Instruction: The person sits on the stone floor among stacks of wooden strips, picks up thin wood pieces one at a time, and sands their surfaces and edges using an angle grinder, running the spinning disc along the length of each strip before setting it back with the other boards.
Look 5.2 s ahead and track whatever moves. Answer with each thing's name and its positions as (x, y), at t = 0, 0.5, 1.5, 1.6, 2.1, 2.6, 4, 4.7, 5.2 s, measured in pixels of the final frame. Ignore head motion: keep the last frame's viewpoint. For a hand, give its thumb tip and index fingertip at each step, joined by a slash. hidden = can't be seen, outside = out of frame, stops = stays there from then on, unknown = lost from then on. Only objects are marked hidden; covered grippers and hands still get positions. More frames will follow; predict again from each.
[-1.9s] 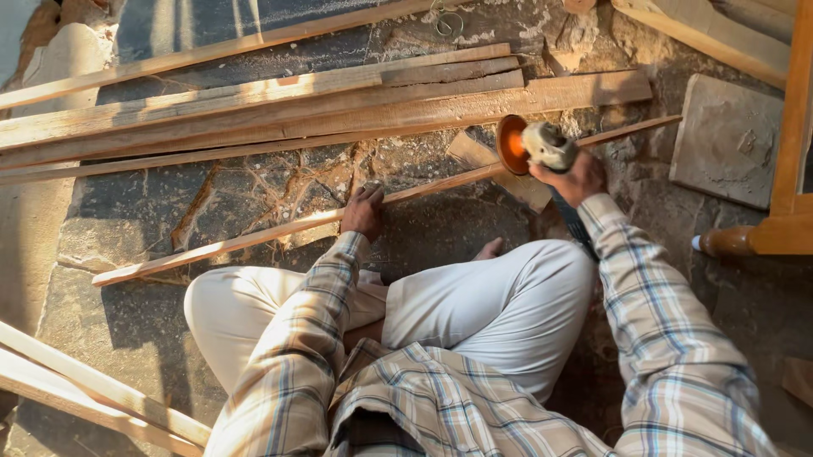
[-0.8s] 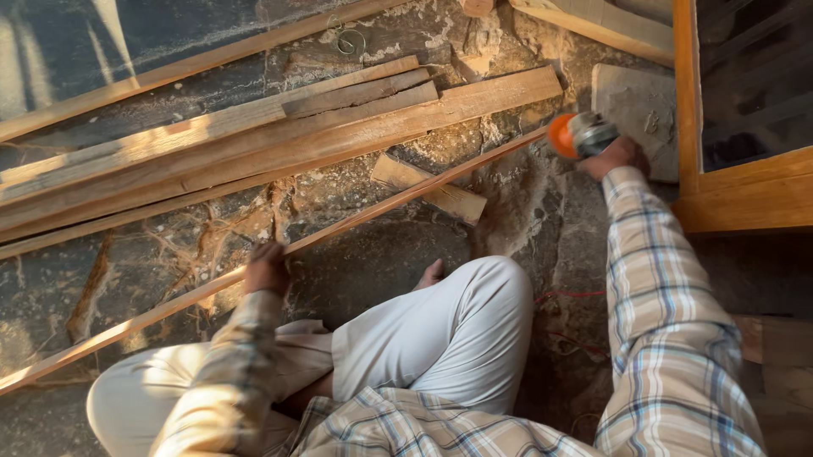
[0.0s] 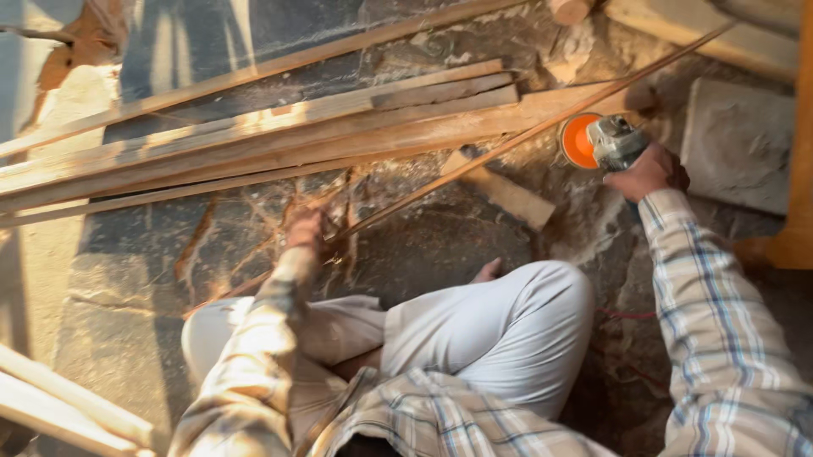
angle grinder with orange disc: (616, 145) (448, 191) (508, 172) (483, 189) (613, 130) (478, 185) (462, 210) (567, 161) (599, 160)
long thin wooden strip: (451, 178) (458, 181) (453, 187) (448, 192) (452, 188) (502, 166) (510, 169) (514, 161) (532, 153)
left hand: (334, 227)/(329, 202) (319, 260)/(319, 259) (320, 269)/(329, 239) (319, 264)/(328, 240) (336, 259)/(335, 243) (318, 277)/(317, 267) (346, 271)/(343, 259) (349, 267)/(345, 248) (326, 255)/(321, 253)
right hand: (606, 180)/(632, 156) (472, 216)/(480, 198) (516, 202)/(534, 178) (506, 215)/(516, 192) (594, 163)/(628, 148) (489, 214)/(501, 186) (483, 234)/(495, 203) (561, 194)/(585, 168) (589, 199)/(627, 173)

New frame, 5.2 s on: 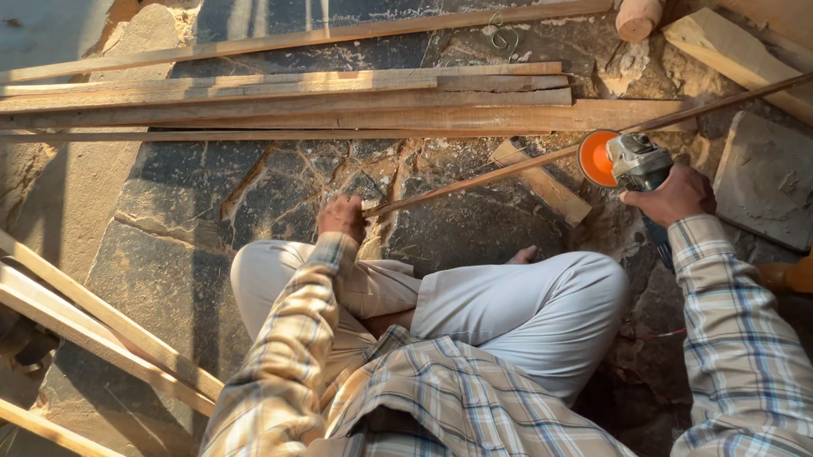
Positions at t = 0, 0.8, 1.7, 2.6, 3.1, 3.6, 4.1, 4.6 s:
angle grinder with orange disc: (639, 165) (549, 214) (486, 234) (479, 243) (557, 216) (538, 223) (503, 240) (633, 174)
long thin wooden strip: (578, 149) (573, 169) (567, 182) (572, 177) (584, 170) (588, 170) (600, 168) (575, 171)
left hand: (363, 214)/(359, 211) (387, 240)/(375, 235) (400, 256)/(387, 251) (401, 249)/(389, 245) (400, 252)/(389, 246) (404, 254)/(392, 246) (389, 262)/(377, 255) (381, 263)/(363, 259)
right hand: (624, 199)/(661, 181) (546, 253)/(568, 217) (489, 272)/(512, 230) (483, 279)/(508, 240) (549, 255)/(587, 221) (535, 263)/(568, 225) (508, 279)/(539, 246) (610, 209)/(640, 200)

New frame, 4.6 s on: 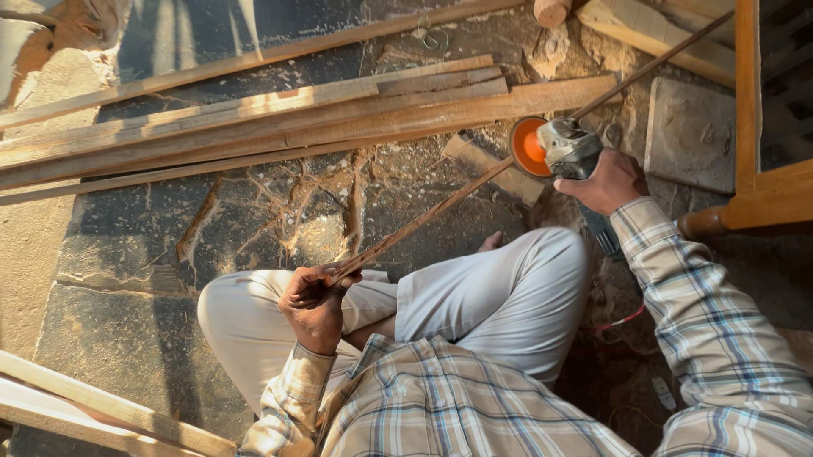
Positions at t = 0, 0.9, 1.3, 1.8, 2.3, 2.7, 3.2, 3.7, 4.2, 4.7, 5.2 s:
angle grinder with orange disc: (570, 152) (501, 195) (487, 209) (467, 225) (431, 248) (492, 211) (406, 271) (488, 216) (565, 147) (407, 238) (458, 215)
long thin wooden strip: (517, 157) (521, 153) (516, 151) (501, 157) (515, 151) (492, 164) (484, 168) (498, 164) (451, 187) (469, 171) (461, 179)
left hand: (350, 278)/(330, 277) (348, 282)/(333, 276) (340, 275)/(326, 271) (344, 271)/(328, 265) (308, 277)/(307, 271) (291, 293)/(295, 286) (323, 265)/(321, 262) (307, 282)/(304, 283) (237, 357)/(229, 320) (249, 313)/(241, 306) (261, 318)/(253, 310)
right hand: (557, 187)/(582, 175) (503, 233)/(531, 196) (490, 249)/(525, 215) (472, 262)/(499, 226) (448, 287)/(467, 251) (492, 250)/(502, 209) (420, 310)/(441, 260) (495, 258)/(512, 224) (558, 180)/(590, 156) (423, 273)/(437, 234) (465, 252)/(480, 216)

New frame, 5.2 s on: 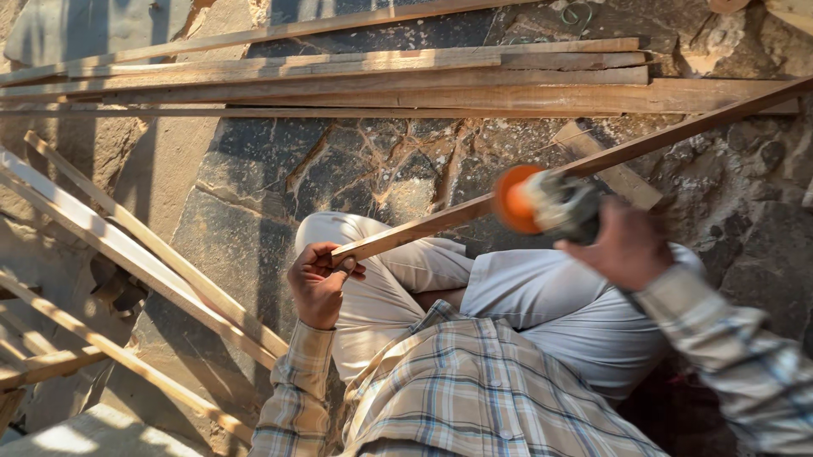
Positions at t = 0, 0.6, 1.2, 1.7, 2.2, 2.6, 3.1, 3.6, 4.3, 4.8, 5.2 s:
angle grinder with orange disc: (563, 207) (469, 237) (675, 156) (685, 156) (532, 200) (665, 157) (620, 179) (644, 175) (618, 186) (687, 169) (676, 156)
long thin wooden strip: (578, 169) (585, 176) (611, 165) (608, 154) (617, 156) (604, 162) (609, 157) (608, 157) (539, 176) (544, 169) (536, 172)
left hand: (350, 259)/(345, 250) (383, 258)/(371, 250) (357, 267)/(345, 256) (328, 268)/(336, 236) (340, 275)/(337, 245) (341, 281)/(333, 251) (329, 274)/(332, 243) (325, 265)/(338, 245) (281, 269)/(281, 261) (401, 228)/(384, 215) (394, 227)/(385, 229)
right hand: (560, 247)/(587, 213) (481, 272)/(498, 230) (663, 198)/(693, 182) (671, 196)/(705, 183) (541, 239)/(576, 200) (651, 194)/(686, 178) (612, 220)/(656, 198) (628, 211)/(673, 195) (607, 225)/(632, 199) (667, 205)/(711, 191) (655, 188)/(689, 181)

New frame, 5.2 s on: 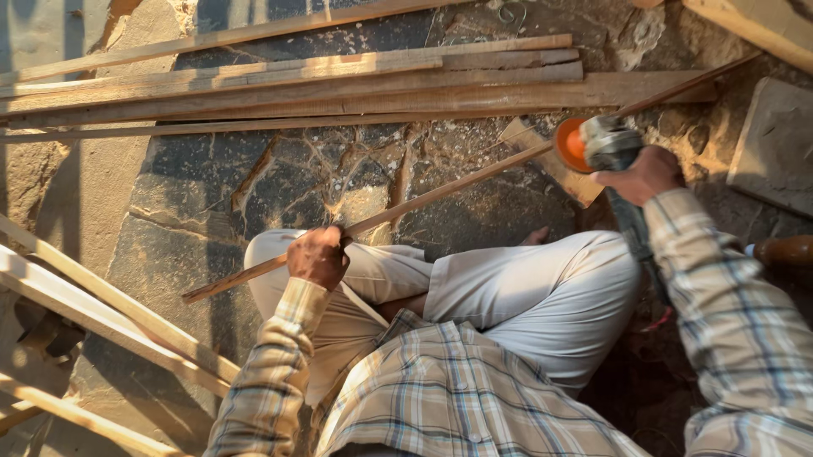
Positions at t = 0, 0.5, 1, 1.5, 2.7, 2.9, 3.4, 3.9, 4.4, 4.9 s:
angle grinder with orange disc: (611, 149) (461, 198) (630, 127) (575, 144) (616, 133) (525, 169) (529, 159) (667, 123) (631, 143) (606, 125)
long thin wooden strip: (483, 174) (483, 176) (468, 196) (458, 196) (462, 191) (482, 178) (466, 186) (412, 172) (420, 165) (403, 176)
left hand: (347, 240)/(338, 243) (351, 256)/(341, 248) (355, 265)/(348, 263) (350, 259)/(343, 256) (347, 262)/(337, 260) (342, 250)/(324, 254) (349, 254)/(340, 249) (283, 236)/(264, 223) (280, 202)/(278, 204) (379, 184)/(391, 173)
right hand: (595, 180)/(624, 171) (469, 227)/(490, 176) (608, 156)/(657, 134) (577, 177)/(614, 150) (606, 165)/(635, 143) (539, 201)/(552, 162) (539, 190)/(555, 154) (641, 147)/(691, 135) (612, 172)/(647, 154) (587, 153)/(622, 138)

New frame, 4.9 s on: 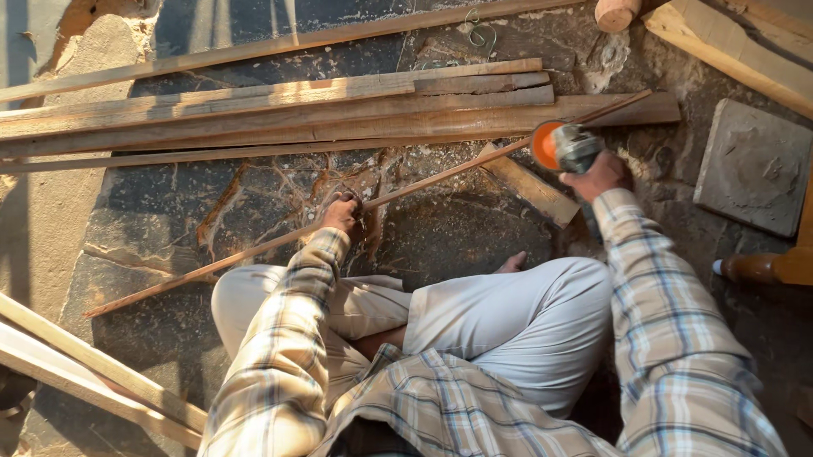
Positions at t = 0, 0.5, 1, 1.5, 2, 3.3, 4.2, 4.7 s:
angle grinder with orange disc: (575, 150) (478, 160) (577, 124) (465, 172) (595, 142) (611, 121) (516, 177) (494, 180)
long thin wooden strip: (379, 202) (377, 201) (372, 204) (367, 205) (353, 212) (315, 224) (355, 222) (349, 224)
left hand: (354, 211)/(365, 200) (356, 214)/(366, 203) (357, 219)/(362, 207) (360, 212)/(365, 207) (347, 218)/(349, 210) (317, 229)/(320, 215) (337, 238)/(340, 227) (340, 238)/(341, 231)
right hand: (559, 178)/(592, 162) (483, 188)/(510, 152) (558, 151)/(588, 139) (477, 201)/(497, 172) (574, 165)/(602, 155) (593, 147)/(628, 130) (523, 206)/(544, 178) (500, 207)/(521, 167)

